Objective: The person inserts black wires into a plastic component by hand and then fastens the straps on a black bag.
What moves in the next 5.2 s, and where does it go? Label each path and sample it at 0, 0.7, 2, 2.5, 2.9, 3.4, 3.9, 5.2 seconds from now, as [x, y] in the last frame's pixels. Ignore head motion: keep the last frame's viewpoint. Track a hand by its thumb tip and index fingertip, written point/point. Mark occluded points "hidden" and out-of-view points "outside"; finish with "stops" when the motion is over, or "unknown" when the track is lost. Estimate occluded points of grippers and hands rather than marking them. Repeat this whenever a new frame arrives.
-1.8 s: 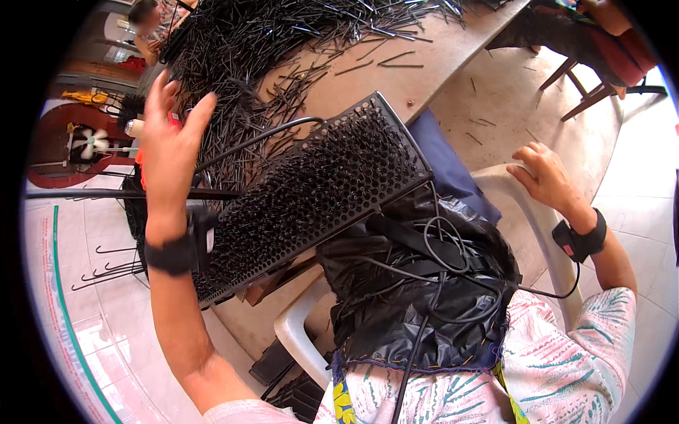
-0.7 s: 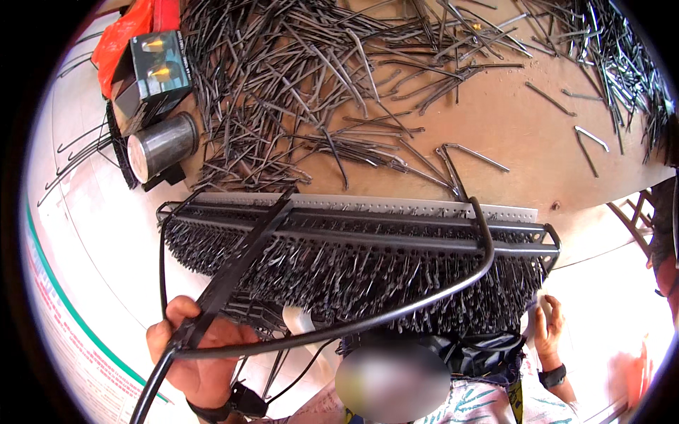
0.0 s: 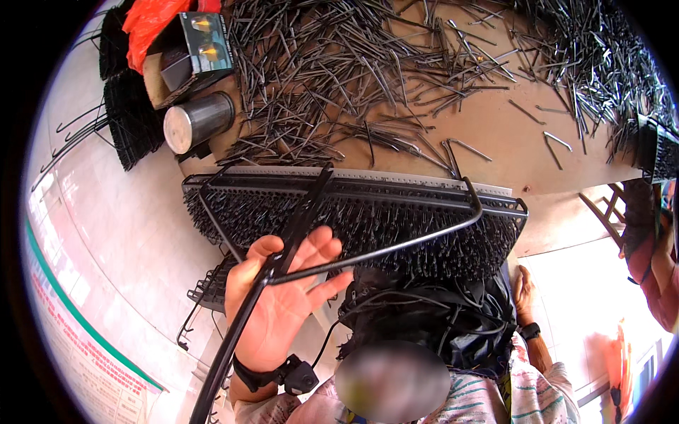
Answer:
black wire-filled perforated rack with hooked handle: [350, 217] [333, 221] [316, 268] [308, 261] [292, 257] [250, 263] [222, 257] [179, 212]
left hand: [253, 253]/[278, 243] [252, 265]/[260, 312] [241, 332]/[248, 347] [231, 327]/[237, 345] [225, 310]/[225, 326] [202, 315]/[204, 326] [174, 312]/[178, 324] [132, 248]/[133, 259]
right hand: [520, 276]/[520, 266] [517, 272]/[521, 266] [294, 175]/[276, 162] [348, 161]/[325, 145] [203, 160]/[189, 150] [230, 130]/[218, 121] [225, 133]/[216, 120] [259, 193]/[263, 187]

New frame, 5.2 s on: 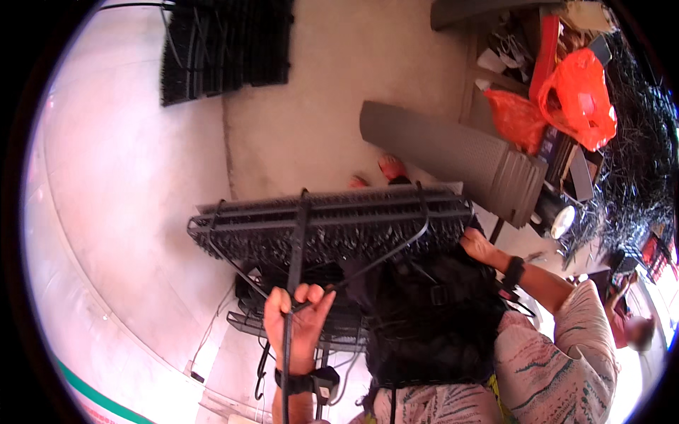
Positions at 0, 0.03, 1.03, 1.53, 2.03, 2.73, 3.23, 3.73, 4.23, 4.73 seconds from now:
black wire-filled perforated rack with hooked handle: [324, 226] [325, 222] [314, 234] [282, 240] [259, 229] [315, 191] [307, 163] [319, 146] [320, 105] [322, 89]
left hand: [276, 290]/[287, 312] [273, 288]/[285, 310] [223, 225]/[225, 248] [231, 220]/[230, 238] [232, 214]/[232, 233] [241, 200]/[241, 225] [245, 186]/[245, 209] [281, 168]/[274, 183] [295, 132]/[289, 144] [297, 105]/[292, 112]
right hand: [462, 243]/[459, 237] [460, 247]/[456, 241] [460, 273]/[456, 259] [392, 321]/[388, 296] [376, 325]/[377, 299] [388, 341]/[390, 315] [389, 351]/[389, 323] [351, 365]/[354, 339] [352, 367]/[352, 346] [354, 359]/[353, 343]

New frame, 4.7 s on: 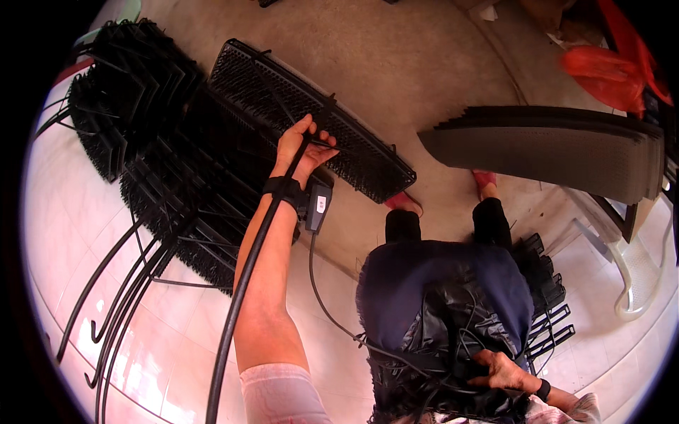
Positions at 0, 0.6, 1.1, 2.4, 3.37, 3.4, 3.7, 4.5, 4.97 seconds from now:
black wire-filled perforated rack with hooked handle: [310, 119] [341, 77] [347, 75] [400, 98] stops
left hand: [310, 118]/[311, 131] [304, 85]/[306, 94] [304, 73]/[314, 73] [483, 303]/[483, 284] [460, 298]/[459, 281] [459, 298]/[458, 281] [457, 299]/[456, 281] [454, 297]/[452, 288] [455, 292]/[452, 291]
right hand: [469, 384]/[472, 359] [465, 370]/[468, 353] [463, 356]/[468, 339] [501, 282]/[497, 263] [479, 294]/[484, 275] [478, 295]/[483, 277] [477, 300]/[485, 284] [476, 303]/[486, 292] [473, 308]/[484, 291]

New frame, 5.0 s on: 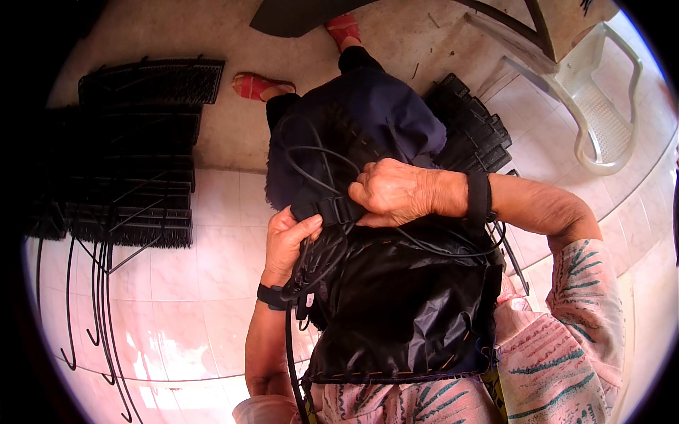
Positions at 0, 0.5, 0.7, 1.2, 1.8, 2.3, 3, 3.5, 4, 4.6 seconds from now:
left hand: [319, 215]/[318, 214] [327, 220]/[323, 216] [327, 219]/[324, 216] [330, 217]/[327, 219] [327, 215]/[320, 201] [364, 222]/[362, 196] [376, 217]/[372, 195] [380, 222]/[374, 203] [353, 223]/[332, 195] [266, 274]/[263, 273]
right hand: [372, 220]/[373, 195] [374, 220]/[376, 202] [377, 214]/[376, 200] [380, 217]/[377, 203] [388, 214]/[372, 185] [395, 216]/[381, 186] [406, 223]/[384, 190] [406, 220]/[383, 189] [454, 180]/[450, 156] [496, 170]/[496, 173]

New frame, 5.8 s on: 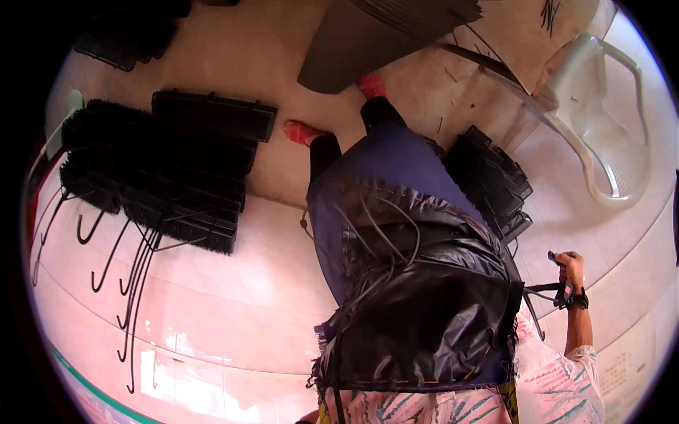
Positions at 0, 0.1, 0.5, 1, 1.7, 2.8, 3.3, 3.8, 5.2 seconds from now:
left hand: [323, 404]/[322, 400] [318, 407]/[317, 403] outside/[272, 418] [287, 249]/[301, 246] [255, 267]/[288, 229] [208, 322]/[235, 267] [274, 282]/[265, 276] [275, 256]/[269, 245] [259, 397]/[260, 378]
right hand: [558, 253]/[560, 256] [556, 257]/[557, 260] [561, 273]/[560, 267] [455, 233]/[456, 214] [338, 335]/[311, 263] [337, 325]/[346, 310] [302, 350]/[329, 338] [283, 287]/[292, 280] outside

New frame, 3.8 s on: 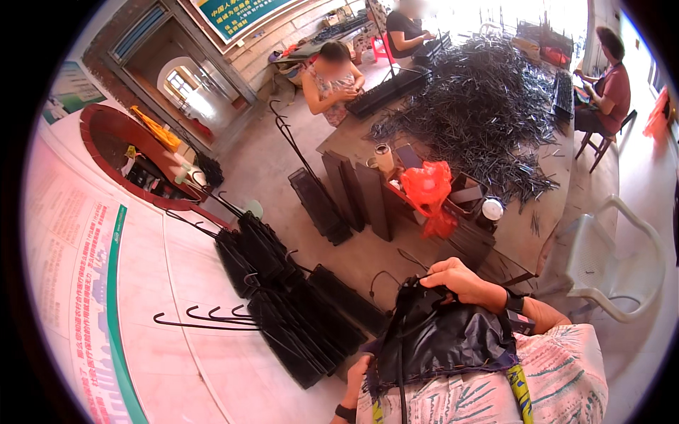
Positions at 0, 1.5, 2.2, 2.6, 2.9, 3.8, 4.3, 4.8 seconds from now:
left hand: [373, 367]/[373, 360] [400, 294]/[405, 290] [398, 293]/[404, 299] [407, 297]/[409, 279] [413, 302]/[408, 273] [402, 284]/[425, 294] [408, 284]/[426, 294] [416, 291]/[423, 295]
right hand: [423, 282]/[425, 287] [443, 274]/[445, 275] [603, 251]/[605, 214] [510, 236]/[507, 215] [416, 246]/[414, 249] [437, 286]/[446, 281] [441, 292]/[446, 290] [449, 248]/[449, 245]

